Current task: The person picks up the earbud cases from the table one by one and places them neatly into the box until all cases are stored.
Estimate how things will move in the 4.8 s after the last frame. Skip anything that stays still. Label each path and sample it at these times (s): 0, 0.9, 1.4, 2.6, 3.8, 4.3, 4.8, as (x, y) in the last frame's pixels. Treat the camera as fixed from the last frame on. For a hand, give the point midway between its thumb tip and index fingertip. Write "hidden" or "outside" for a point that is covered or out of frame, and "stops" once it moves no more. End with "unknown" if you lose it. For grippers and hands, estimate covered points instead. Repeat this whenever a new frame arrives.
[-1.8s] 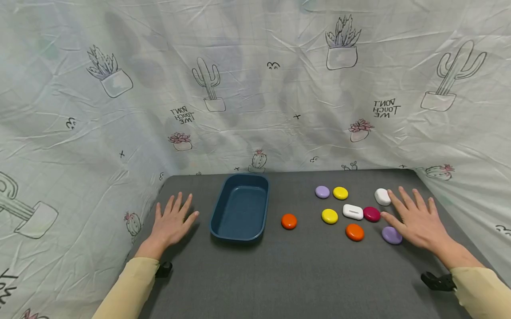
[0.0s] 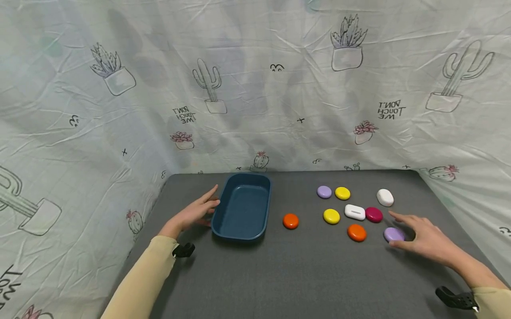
dark blue plastic box: (242, 207) (243, 209) (246, 220) stops
round purple earbud case: (394, 235) (394, 235) (394, 236) (390, 234) (299, 194) (264, 195) (249, 207)
left hand: (214, 195) (217, 199) (219, 211) stops
right hand: (389, 230) (391, 237) (392, 237) (388, 237) (297, 198) (261, 198) (246, 210)

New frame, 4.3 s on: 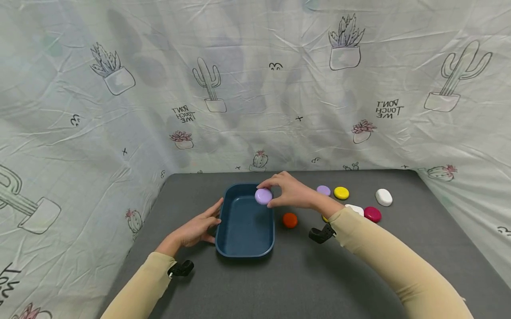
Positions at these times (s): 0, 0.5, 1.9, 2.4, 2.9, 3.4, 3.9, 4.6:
round purple earbud case: (263, 196) (249, 209) (250, 220) stops
right hand: (260, 199) (246, 212) (283, 194) (332, 185) (366, 184) (388, 182) (390, 189) (387, 196)

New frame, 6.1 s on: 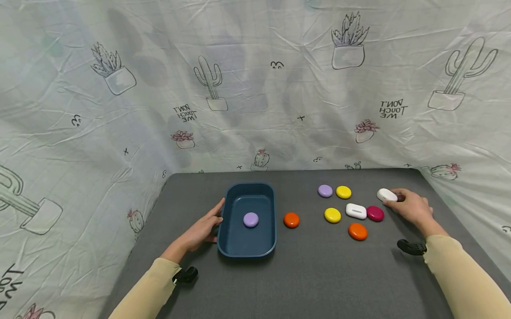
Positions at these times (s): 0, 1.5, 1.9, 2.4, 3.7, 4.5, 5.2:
white oval earbud case: (387, 196) (360, 182) (330, 179) (292, 181) (239, 211) (239, 217) (239, 217)
right hand: (391, 198) (360, 184) (329, 182) (292, 182) (234, 212) (243, 199) (304, 177)

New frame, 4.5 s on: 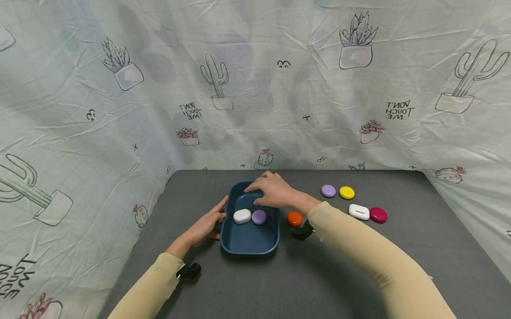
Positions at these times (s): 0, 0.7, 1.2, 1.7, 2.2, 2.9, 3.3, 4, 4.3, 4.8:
right hand: (247, 199) (309, 177) (345, 178) (365, 187) (376, 197) (380, 213) (380, 215) (378, 216) (378, 216) (377, 210)

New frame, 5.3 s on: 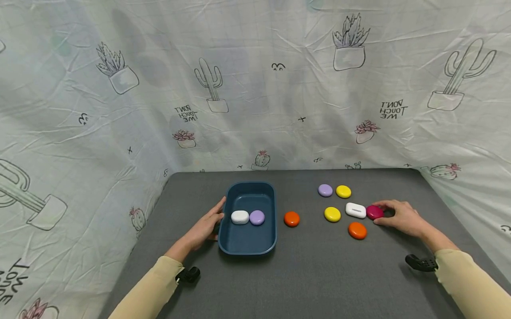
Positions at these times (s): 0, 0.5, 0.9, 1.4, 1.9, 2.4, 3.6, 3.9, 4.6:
round magenta earbud case: (374, 212) (375, 213) (379, 209) (361, 195) (330, 191) (306, 189) (264, 202) (256, 214) (251, 228)
right hand: (373, 214) (373, 215) (376, 210) (359, 198) (329, 193) (305, 192) (260, 205) (253, 217) (246, 228)

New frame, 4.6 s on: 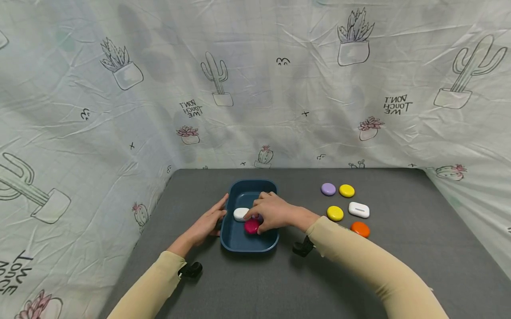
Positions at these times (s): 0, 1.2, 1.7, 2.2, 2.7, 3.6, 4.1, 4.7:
right hand: (248, 227) (292, 201) (328, 192) (350, 193) (356, 199) (358, 210) stops

